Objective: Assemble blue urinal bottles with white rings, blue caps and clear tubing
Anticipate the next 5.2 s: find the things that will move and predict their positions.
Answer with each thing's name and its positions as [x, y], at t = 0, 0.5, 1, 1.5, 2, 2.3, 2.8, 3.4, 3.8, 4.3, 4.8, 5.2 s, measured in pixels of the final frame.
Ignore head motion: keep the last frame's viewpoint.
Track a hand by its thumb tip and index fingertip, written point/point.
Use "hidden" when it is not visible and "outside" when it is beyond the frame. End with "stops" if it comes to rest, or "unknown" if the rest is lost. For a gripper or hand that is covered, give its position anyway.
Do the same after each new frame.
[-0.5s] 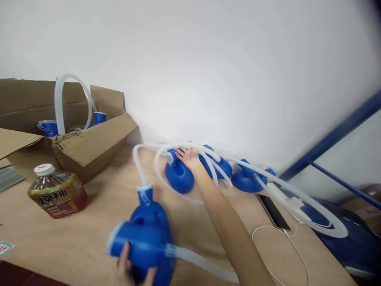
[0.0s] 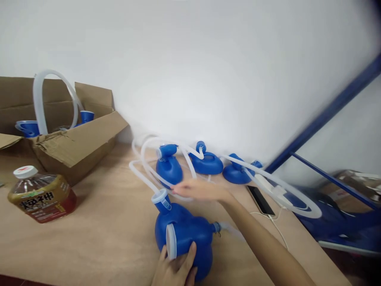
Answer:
blue urinal bottle: [179, 230] [206, 232] [204, 236] [198, 241] [200, 246] [200, 248] [205, 244] [211, 248] [209, 244] [207, 243] [209, 242] [210, 242]
blue funnel cap: [192, 237] [202, 205] [200, 210] [198, 214] [198, 216] [200, 222] [210, 218] [210, 221] [211, 221] [212, 222] stops
clear tube with connector cap: [233, 231] [262, 209] [258, 208] [255, 203] [257, 208] [259, 208] [257, 206] [257, 206] [258, 203] stops
translucent lid with strap: [171, 241] [189, 207] [184, 211] [181, 215] [179, 213] [173, 219] [147, 214] [153, 216] stops
large white ring: hidden hidden hidden hidden hidden [180, 222] [194, 218] [195, 222] [176, 226] [169, 219] [163, 212] [157, 206]
left hand: [190, 262]/[195, 242] [195, 223]/[197, 217] [187, 209]/[181, 194] [174, 201]/[178, 202] [182, 206]/[182, 206] [170, 204]/[175, 205] [153, 205]/[146, 206] [202, 236]/[198, 240] [179, 234]/[170, 241] [177, 210]/[183, 202] [189, 198]/[185, 201] [174, 185]/[175, 186]
right hand: [174, 188]/[172, 185] [209, 224]/[221, 202] [199, 209]/[204, 197] [201, 209]/[205, 199] [195, 217]/[202, 204] [203, 217]/[207, 205] [215, 214]/[215, 204] [213, 219]/[215, 206] [220, 216]/[217, 204] [221, 216]/[218, 205] stops

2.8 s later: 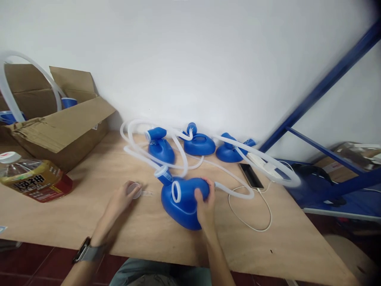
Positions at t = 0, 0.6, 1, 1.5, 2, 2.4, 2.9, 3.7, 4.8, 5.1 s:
blue funnel cap: [192, 191] [191, 193] [193, 193] [194, 193] [193, 194] [195, 194] [197, 195] [198, 198] stops
large white ring: [176, 191] [175, 194] [159, 198] [151, 193] [143, 188] [137, 184] stops
small white ring: hidden hidden hidden hidden hidden hidden [161, 177] [159, 189] [159, 192] [159, 193]
left hand: [141, 184]/[136, 185] [180, 205]/[176, 208] [160, 204]/[152, 210] [161, 185]/[167, 178] [172, 174]/[170, 178] [156, 163]/[158, 165] [153, 174]/[152, 165] [163, 190]/[149, 193] [159, 205]/[152, 203] [156, 206]/[152, 204]
right hand: [197, 187]/[199, 179] [195, 191]/[199, 181] [201, 188]/[201, 179] [202, 188]/[202, 179] [202, 188]/[201, 180] [204, 187]/[202, 180] [207, 188]/[203, 180] [208, 189]/[201, 181] [207, 192]/[202, 183] [207, 193]/[200, 182]

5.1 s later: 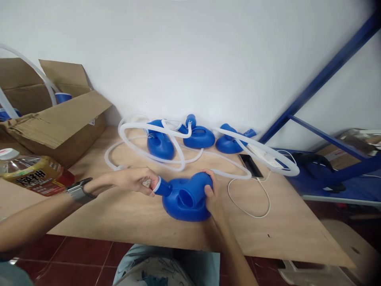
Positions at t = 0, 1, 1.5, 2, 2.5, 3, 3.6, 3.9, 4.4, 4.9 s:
blue urinal bottle: [186, 205] [184, 204] [186, 204] [185, 204] [186, 203] [187, 203] [191, 195] [193, 198] [188, 188] [188, 188]
blue funnel cap: [195, 189] [196, 189] [196, 187] [196, 187] [196, 187] [199, 186] [199, 180] [189, 181] [181, 191] [187, 211]
small white ring: [157, 184] [157, 185] [158, 181] [158, 180] [158, 180] [149, 171] [146, 168] stops
left hand: [155, 197]/[152, 194] [156, 178]/[157, 182] [157, 176]/[159, 178] [156, 187]/[155, 186] [160, 184]/[156, 182] [154, 178]/[142, 176] [157, 173]/[161, 167] [188, 189]/[182, 167] [177, 201]/[169, 184] [168, 219]/[178, 214]
right hand: [205, 183]/[199, 173] [208, 183]/[203, 174] [207, 181]/[201, 173] [207, 181]/[202, 172] [207, 181]/[201, 171] [211, 181]/[206, 172] [204, 175]/[213, 162] [205, 176]/[201, 168] [210, 183]/[205, 173] [216, 188]/[217, 174]

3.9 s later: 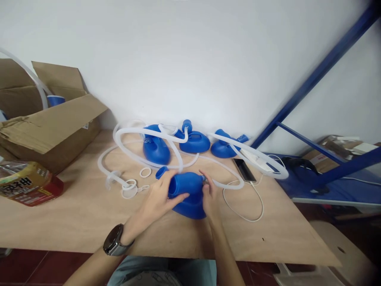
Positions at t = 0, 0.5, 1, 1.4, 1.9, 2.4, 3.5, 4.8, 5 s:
blue urinal bottle: [190, 203] [186, 193] [186, 193] [186, 193] [186, 193] [186, 193] [182, 194] [142, 201] [128, 206]
blue funnel cap: [186, 186] [181, 195] [188, 216] [185, 240] [170, 243] [140, 211] [120, 175] [106, 228] [80, 204]
clear tube with connector cap: [226, 168] [225, 170] [225, 168] [230, 165] [226, 165] [226, 159] [221, 173] [212, 188] [207, 185]
left hand: [185, 193]/[179, 171] [174, 206]/[166, 189] [165, 226]/[175, 220] [171, 250]/[173, 229] [163, 227]/[167, 266] [135, 222]/[134, 202] [110, 181]/[102, 179] [142, 256]/[131, 231] [119, 226]/[114, 218]
right hand: [201, 181]/[197, 172] [206, 187]/[201, 178] [212, 192]/[213, 178] [226, 186]/[219, 179] [217, 193]/[216, 190] [247, 176]/[245, 169] [191, 190]/[201, 172] [145, 233]/[152, 202] [127, 233]/[123, 210]

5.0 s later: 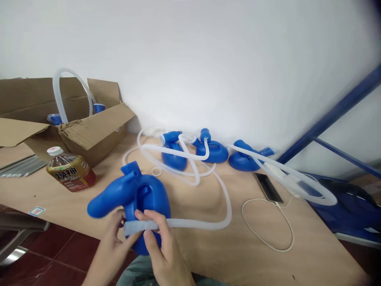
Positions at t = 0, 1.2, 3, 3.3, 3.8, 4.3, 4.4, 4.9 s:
blue urinal bottle: [149, 205] [134, 134] stops
blue funnel cap: [113, 196] [141, 121] stops
clear tube with connector cap: [227, 197] [188, 196] stops
blue urinal bottle: [174, 157] [174, 157] [175, 171] stops
blue funnel cap: [171, 137] [171, 137] [174, 147] stops
translucent lid with strap: [163, 140] [163, 140] [166, 147] [161, 150] [140, 182] hidden hidden hidden
large white ring: hidden hidden hidden [167, 143] [165, 145] [167, 142] [167, 143] [145, 176]
left hand: [139, 223]/[134, 215] [140, 130]/[138, 126] [170, 148]/[168, 144] [167, 146]/[166, 148] [145, 178]/[140, 170] [172, 149]/[168, 153] [172, 150]/[167, 155] [149, 183]/[144, 186]
right hand: [147, 231]/[145, 208] [218, 187]/[219, 179] [167, 154]/[180, 140] [167, 154]/[182, 140] [170, 153]/[182, 140] stops

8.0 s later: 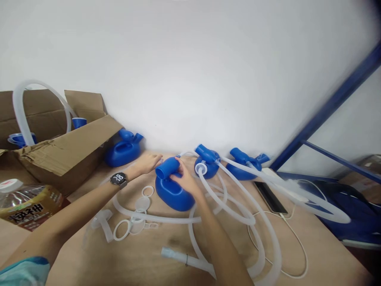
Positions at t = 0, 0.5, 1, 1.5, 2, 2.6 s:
clear tube with connector cap: [149, 218] [148, 231] [137, 230] [137, 221] stops
small white ring: hidden hidden [153, 163] [155, 161] [152, 165] [143, 189]
left hand: [163, 161]/[163, 159] [163, 158]/[160, 163] [157, 151]/[156, 157] [150, 160]/[146, 156] [160, 163]/[150, 169] [147, 192]/[143, 194]

